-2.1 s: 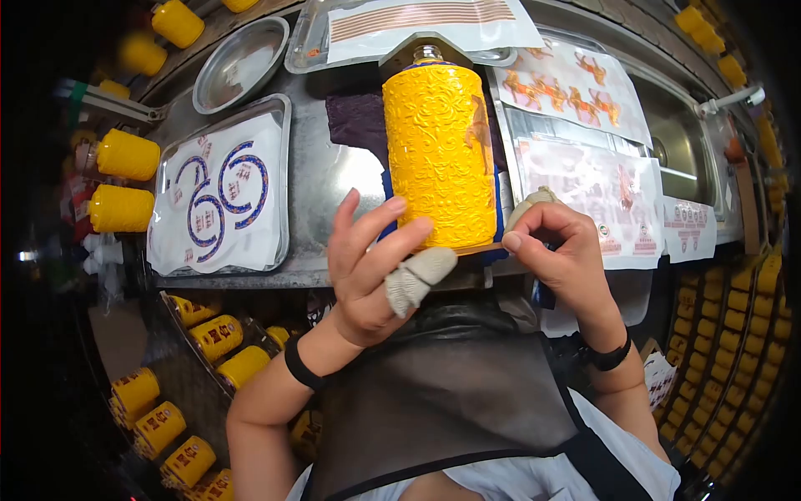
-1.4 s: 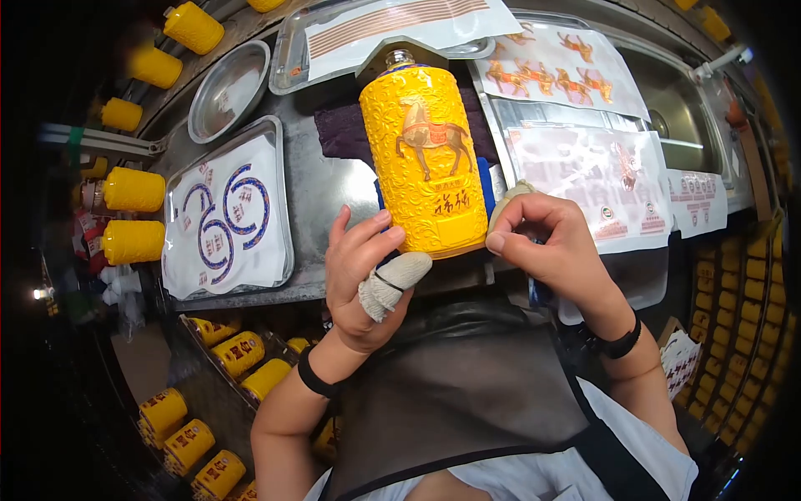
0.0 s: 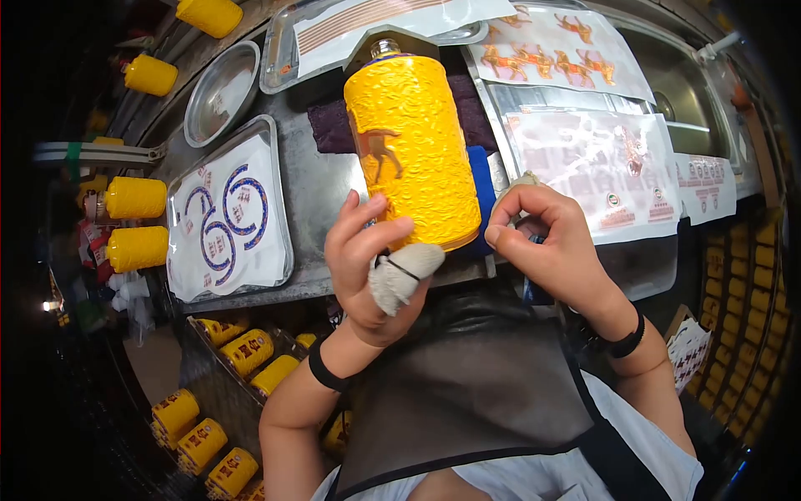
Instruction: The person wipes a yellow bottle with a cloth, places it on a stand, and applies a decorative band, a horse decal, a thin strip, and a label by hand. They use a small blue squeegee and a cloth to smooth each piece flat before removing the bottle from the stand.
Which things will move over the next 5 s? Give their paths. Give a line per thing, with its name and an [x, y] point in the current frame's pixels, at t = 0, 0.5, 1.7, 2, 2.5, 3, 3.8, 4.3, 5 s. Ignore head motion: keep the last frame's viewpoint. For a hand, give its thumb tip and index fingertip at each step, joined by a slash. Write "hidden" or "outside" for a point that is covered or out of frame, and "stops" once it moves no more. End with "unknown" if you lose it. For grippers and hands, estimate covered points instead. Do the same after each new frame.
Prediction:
thin gold decal strip: [459, 243] [430, 252] [440, 248] [435, 246] [456, 249] [432, 249] [462, 240] [440, 251] [440, 248]
small blue squeegee: [532, 286] [496, 263] [506, 257] [499, 256] hidden hidden hidden [673, 196] [667, 181]
left hand: [439, 251]/[429, 237] [412, 258]/[387, 232] [417, 258]/[419, 251] [426, 264]/[425, 253] [430, 263]/[419, 234] [418, 240]/[378, 183] [424, 239]/[382, 173] [423, 239]/[399, 174] [427, 246]/[386, 171]
right hand: [492, 235]/[499, 230] [450, 249]/[475, 213] [454, 248]/[475, 214] [452, 247]/[473, 214] [510, 263]/[492, 252] [505, 249]/[490, 240] [439, 301]/[422, 292] [662, 150]/[663, 144] [699, 180]/[701, 181]

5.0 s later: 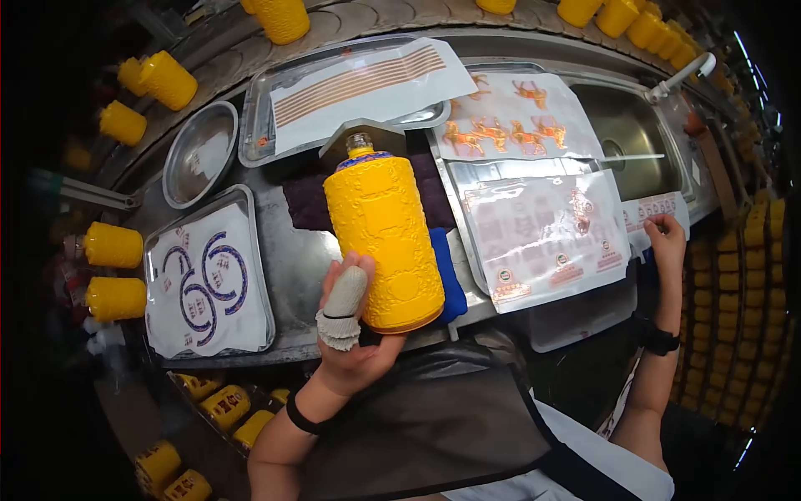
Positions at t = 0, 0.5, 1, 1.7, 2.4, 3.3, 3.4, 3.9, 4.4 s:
small blue squeegee: [611, 237] [604, 230] hidden hidden [730, 353] [617, 218] [617, 216] [628, 199] [626, 179]
translucent white cover sheet: [546, 238] [546, 238] [546, 232] [543, 235] [707, 299] hidden hidden hidden hidden
red Chinese character decal: hidden hidden hidden hidden [608, 230] [602, 222] [600, 221] [605, 185] [610, 153]
left hand: [399, 321]/[365, 265] [403, 317]/[352, 254] stops
right hand: [647, 222]/[649, 222] [578, 195]/[580, 182] [518, 303]/[519, 286] [528, 277]/[532, 269] [760, 327]/[757, 328] [593, 197]/[593, 174] [592, 195]/[594, 174] [610, 163]/[611, 159] [612, 155]/[619, 154]

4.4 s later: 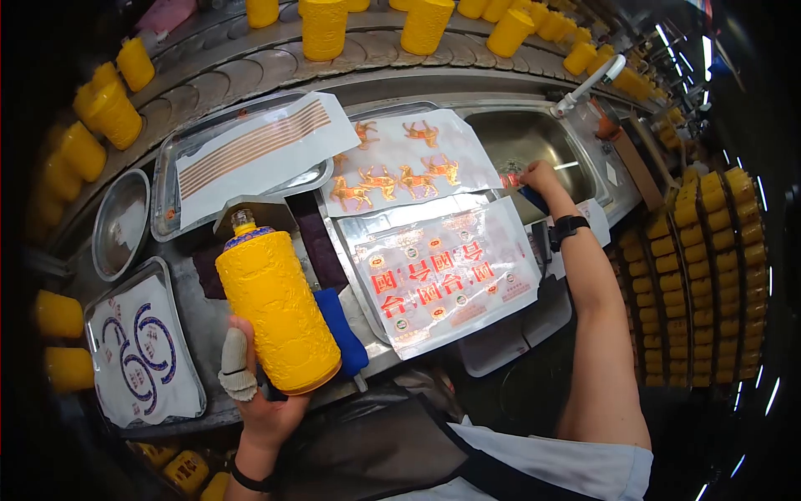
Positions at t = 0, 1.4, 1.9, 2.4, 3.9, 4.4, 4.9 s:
yellow embossed bottle: [277, 309] [258, 317] [257, 315] [254, 309] [255, 311] [261, 312] [264, 313]
thin gold decal strip: [315, 383] [293, 392] [285, 389] [279, 386] [280, 387] [287, 390] [289, 389]
small blue squeegee: [533, 198] [307, 285] hidden hidden hidden [320, 307] [318, 308]
red Chinese character decal: [511, 178] [244, 313] [241, 311] [244, 306] [241, 307] [250, 309] [255, 307]
left hand: [308, 375]/[241, 329] [261, 332]/[219, 282] [261, 333]/[221, 280] [261, 329]/[221, 278] [261, 331]/[219, 279] [227, 267]/[214, 249] [234, 265]/[214, 245]
right hand: [517, 177]/[524, 175] [255, 242]/[248, 226] [279, 328]/[236, 269] [282, 328]/[244, 273] [271, 322]/[234, 257] [253, 251]/[273, 232] [252, 255]/[275, 235]

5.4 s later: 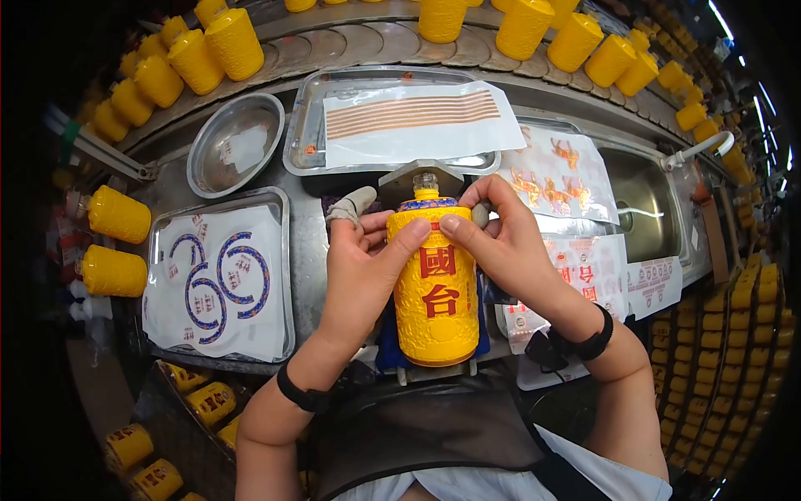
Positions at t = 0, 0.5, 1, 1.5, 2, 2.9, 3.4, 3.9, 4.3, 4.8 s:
small blue squeegee: [498, 292] hidden hidden hidden hidden hidden hidden hidden [525, 257] [467, 193]
left hand: [420, 227]/[380, 197] [415, 227]/[377, 197] [426, 250]/[383, 211] [436, 297]/[389, 242] [437, 298]/[393, 244] [437, 286]/[391, 240] [442, 284]/[391, 238] [426, 246]/[384, 226] [433, 288]/[383, 240] [436, 311]/[381, 242]
right hand: [445, 220]/[467, 211] [449, 223]/[465, 212] [453, 246]/[466, 208] [467, 283]/[476, 229] [467, 282]/[476, 229] [459, 268]/[477, 226] [449, 252]/[476, 223] [447, 238]/[476, 214] [515, 201]/[507, 207] [457, 206]/[462, 178]

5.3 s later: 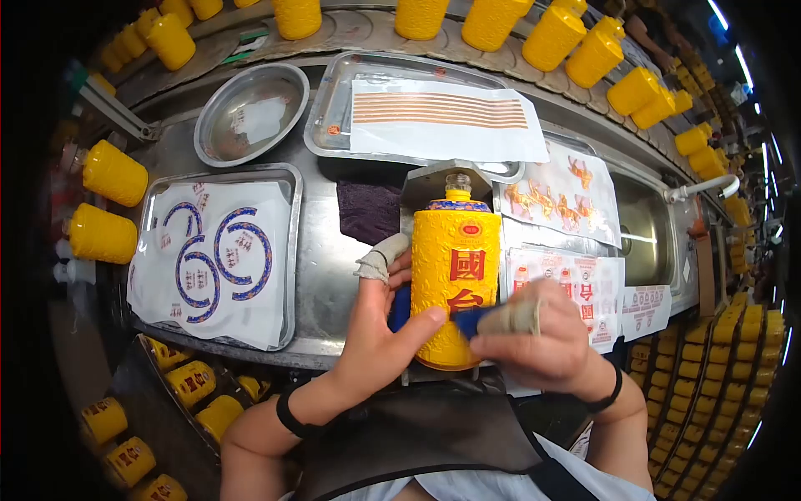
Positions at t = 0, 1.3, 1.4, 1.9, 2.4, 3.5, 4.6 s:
yellow embossed bottle: [454, 286] [471, 287] [473, 286] [488, 295] [473, 295] [463, 299] [450, 314]
thin gold decal strip: [448, 367] [474, 366] [475, 367] [490, 372] [478, 369] [458, 381] [445, 387]
small blue squeegee: [474, 322] [523, 309] [514, 303] [523, 307] [507, 353] [502, 346] hidden
left hand: [439, 308]/[405, 241] [456, 305]/[414, 245] [455, 305]/[410, 244] [484, 328]/[487, 292] [466, 350]/[466, 317] [455, 301]/[462, 270] [399, 311]/[401, 267]
right hand: [490, 349]/[483, 338] [527, 297]/[539, 285] [523, 287]/[535, 278] [533, 288]/[534, 279] [507, 306]/[508, 292] [495, 298]/[501, 286] [475, 286]/[464, 284]

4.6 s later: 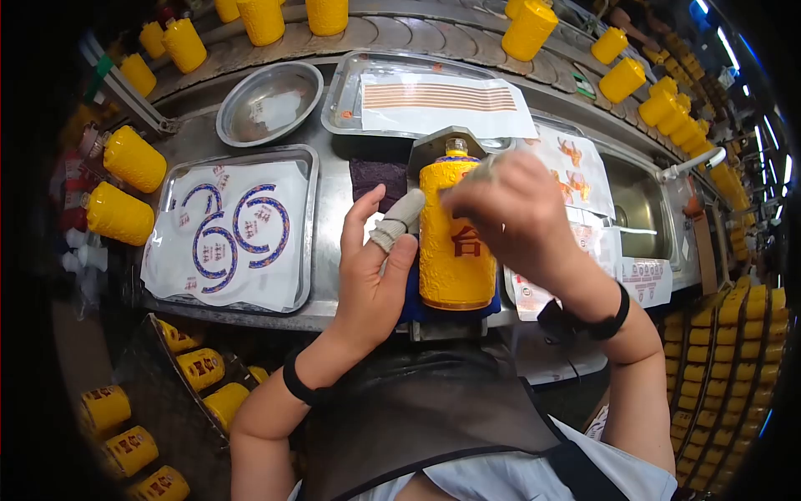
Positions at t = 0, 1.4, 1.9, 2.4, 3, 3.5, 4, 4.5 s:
yellow embossed bottle: [456, 233] [474, 225] [465, 230] [459, 232] stops
thin gold decal strip: [456, 306] [476, 303] [463, 307] stops
small blue squeegee: hidden [611, 267] [647, 283] [648, 287] [648, 270] [630, 256] [603, 291] hidden
small round-emblem label decal: hidden hidden hidden [639, 266] [641, 252] [619, 222] [562, 238] [465, 271]
left hand: [411, 238]/[411, 206] [427, 247]/[413, 201] [408, 242]/[393, 209] [401, 243]/[391, 216] [395, 243]/[386, 216] [378, 252]/[374, 221] [457, 274]/[435, 206] [444, 291]/[427, 239]
right hand: [475, 210]/[465, 201] [605, 233]/[606, 232] [646, 256]/[648, 255] [643, 269]/[635, 256] [645, 246]/[646, 244] [623, 234]/[626, 234] [587, 244]/[589, 237] [486, 293]/[490, 294]

